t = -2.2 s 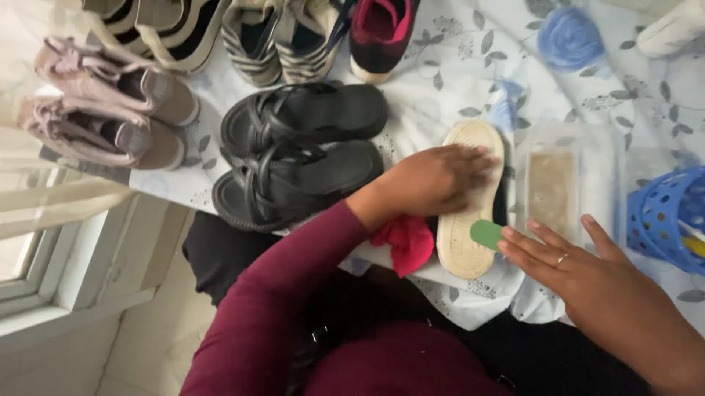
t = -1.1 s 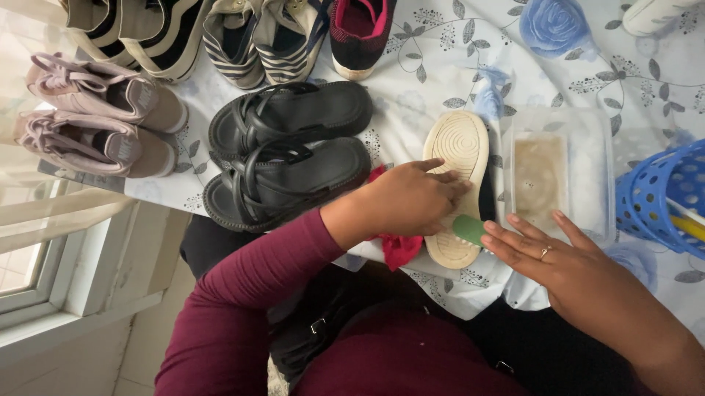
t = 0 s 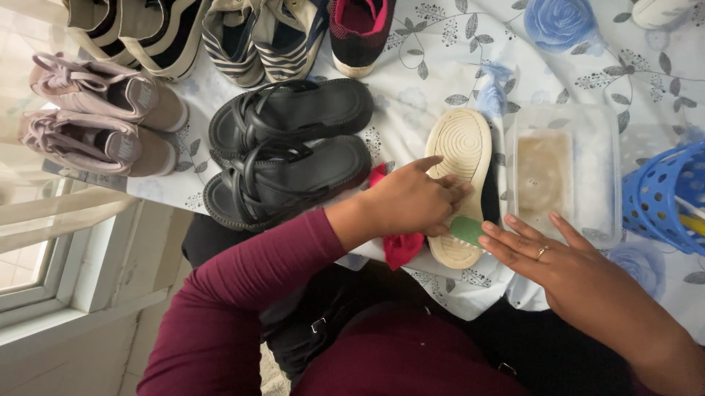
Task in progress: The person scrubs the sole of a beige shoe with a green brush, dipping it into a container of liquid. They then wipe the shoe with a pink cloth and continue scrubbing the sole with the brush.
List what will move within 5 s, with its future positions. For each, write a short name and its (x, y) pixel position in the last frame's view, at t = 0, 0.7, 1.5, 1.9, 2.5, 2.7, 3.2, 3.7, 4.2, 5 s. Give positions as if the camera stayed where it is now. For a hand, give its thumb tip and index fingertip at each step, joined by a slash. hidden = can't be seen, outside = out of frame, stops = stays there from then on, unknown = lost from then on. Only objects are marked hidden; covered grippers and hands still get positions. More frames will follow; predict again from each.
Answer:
green scrubbing brush: (470, 231) (472, 233) (472, 234) (471, 235) (451, 233) (468, 237) (461, 221) (451, 222) (457, 230) (450, 224)
left hand: (445, 234)/(457, 199) (448, 235)/(461, 196) (444, 228)/(439, 208) (450, 231)/(466, 188) (437, 194)/(442, 199) (441, 198)/(451, 197) (445, 203)/(460, 189) (439, 193)/(469, 172) stops
right hand: (575, 277)/(481, 241) (573, 279)/(484, 245) (572, 281)/(487, 248) (568, 278)/(484, 248) (548, 270)/(460, 243) (576, 266)/(481, 246) (557, 250)/(473, 230) (539, 256)/(460, 233) (557, 267)/(465, 240) (547, 257)/(459, 236)

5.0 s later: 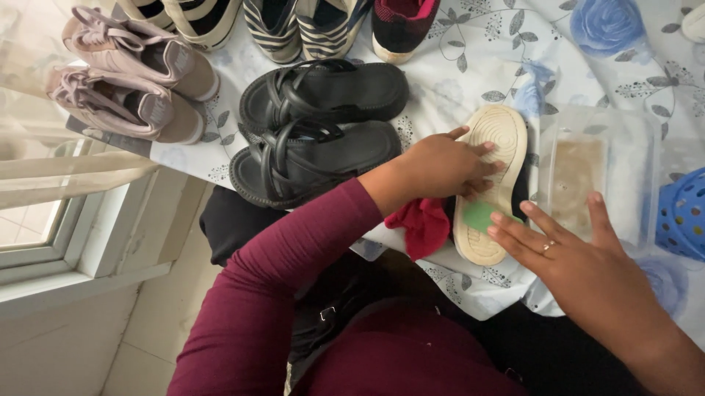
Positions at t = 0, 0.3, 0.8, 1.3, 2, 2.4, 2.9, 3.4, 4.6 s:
green scrubbing brush: (483, 218) (496, 221) (489, 218) (488, 215) (499, 228) (487, 244) (498, 228) (489, 216) (497, 224)
right hand: (581, 259)/(494, 229) (607, 266)/(510, 231) (588, 262)/(503, 229) (585, 260)/(499, 226) (606, 278)/(510, 238) (594, 285)/(500, 253) (610, 273)/(513, 232) (609, 259)/(504, 219) (614, 262)/(511, 235)

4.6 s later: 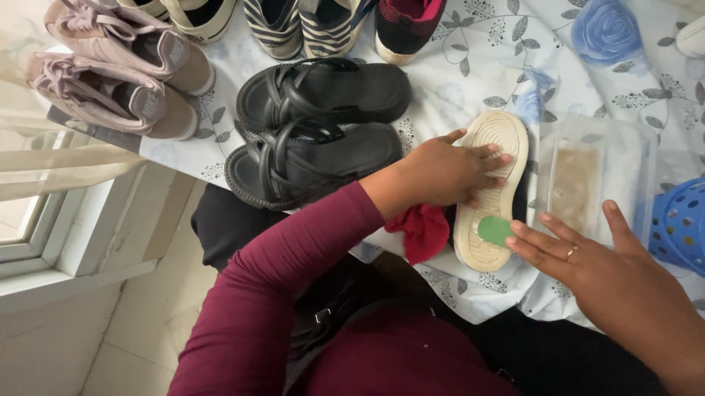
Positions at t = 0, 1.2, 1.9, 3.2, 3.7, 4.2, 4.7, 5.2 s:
green scrubbing brush: (498, 231) (510, 230) (510, 231) (507, 234) stops
left hand: (470, 198)/(502, 183) (473, 238)/(498, 183) (482, 232)/(502, 182) (480, 237)/(501, 185) (485, 245)/(505, 184) (487, 248)/(501, 188) (487, 251)/(489, 196) (486, 240)/(489, 197)
right hand: (613, 271)/(513, 242) (615, 282)/(527, 242) (612, 285)/(526, 242) (603, 283)/(525, 245) (608, 290)/(528, 249) (606, 287)/(525, 249) (602, 284)/(524, 250) (597, 287)/(523, 250)

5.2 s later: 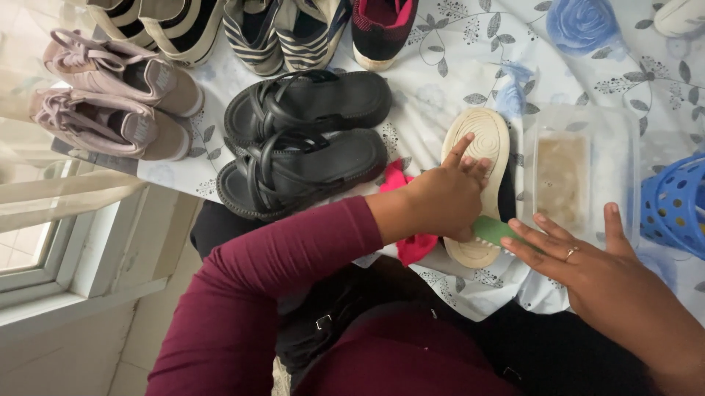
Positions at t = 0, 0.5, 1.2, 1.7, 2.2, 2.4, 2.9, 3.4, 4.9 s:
green scrubbing brush: (495, 231) (493, 230) (492, 227) (497, 228) (498, 229) (497, 228) (497, 229) (496, 228) (486, 217)
left hand: (475, 236)/(476, 193) (465, 234)/(486, 183) (458, 208)/(461, 208) (460, 227)/(459, 232) (462, 213)/(464, 221) (464, 211)/(461, 219) (451, 211)/(436, 218) (449, 212)/(439, 221) (450, 228)/(467, 179)
right hand: (588, 276)/(507, 243) (590, 274)/(507, 243) (584, 271)/(506, 240) (587, 273)/(509, 241) (591, 275)/(509, 239) (586, 276)/(509, 240) (591, 276)/(511, 241) (586, 274)/(509, 241) (590, 266)/(495, 218)

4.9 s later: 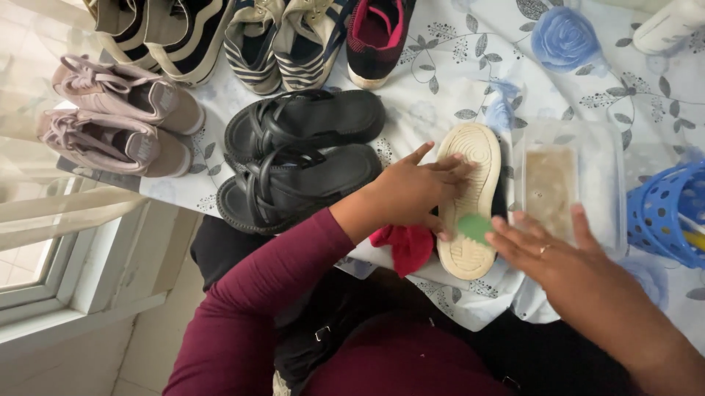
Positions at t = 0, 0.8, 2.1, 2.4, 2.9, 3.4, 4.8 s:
green scrubbing brush: (478, 228) (482, 243) (470, 254) (468, 257) (484, 255) (483, 259) (486, 264)
left hand: (445, 239)/(460, 191) (426, 244)/(471, 185) (448, 216)/(460, 190) (450, 220)/(457, 192) (452, 221)/(459, 192) (455, 222)/(459, 194) (453, 223)/(470, 174)
right hand: (579, 275)/(486, 229) (585, 288)/(492, 252) (555, 273)/(478, 258) (579, 284)/(479, 262) (602, 286)/(494, 259) (572, 290)/(494, 263) (579, 293)/(504, 265)

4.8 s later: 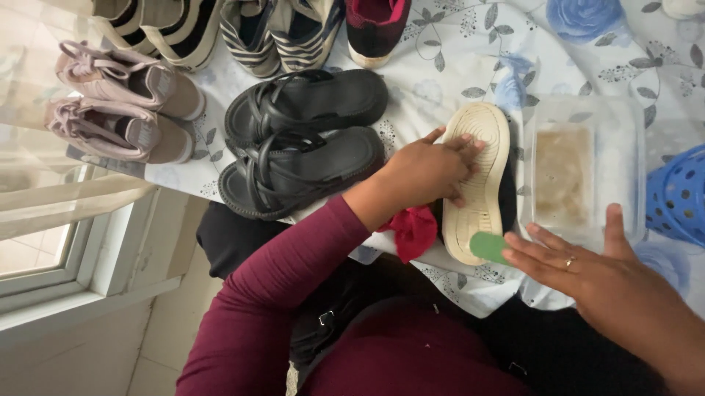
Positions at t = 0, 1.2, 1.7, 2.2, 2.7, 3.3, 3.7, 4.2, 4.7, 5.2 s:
green scrubbing brush: (491, 247) (467, 230) (497, 212) (581, 175) (583, 173) (564, 192) (562, 165) (558, 152) (566, 164) (573, 167)
left hand: (459, 206)/(478, 155) (461, 199)/(470, 169) (460, 200)/(470, 176) (474, 202)/(478, 171) (522, 218)/(526, 166) (542, 192)/(541, 159) (544, 164)/(532, 182) (536, 213)/(534, 179) (541, 190)/(532, 195) (533, 218)/(551, 157)
right hand: (590, 278)/(509, 249) (562, 267)/(479, 237) (593, 258)/(509, 220) (650, 255)/(597, 186) (646, 241)/(598, 187) (633, 240)/(586, 202) (598, 213)/(583, 178) (576, 191)/(572, 178) (600, 220)/(591, 225) (599, 224)/(582, 168)

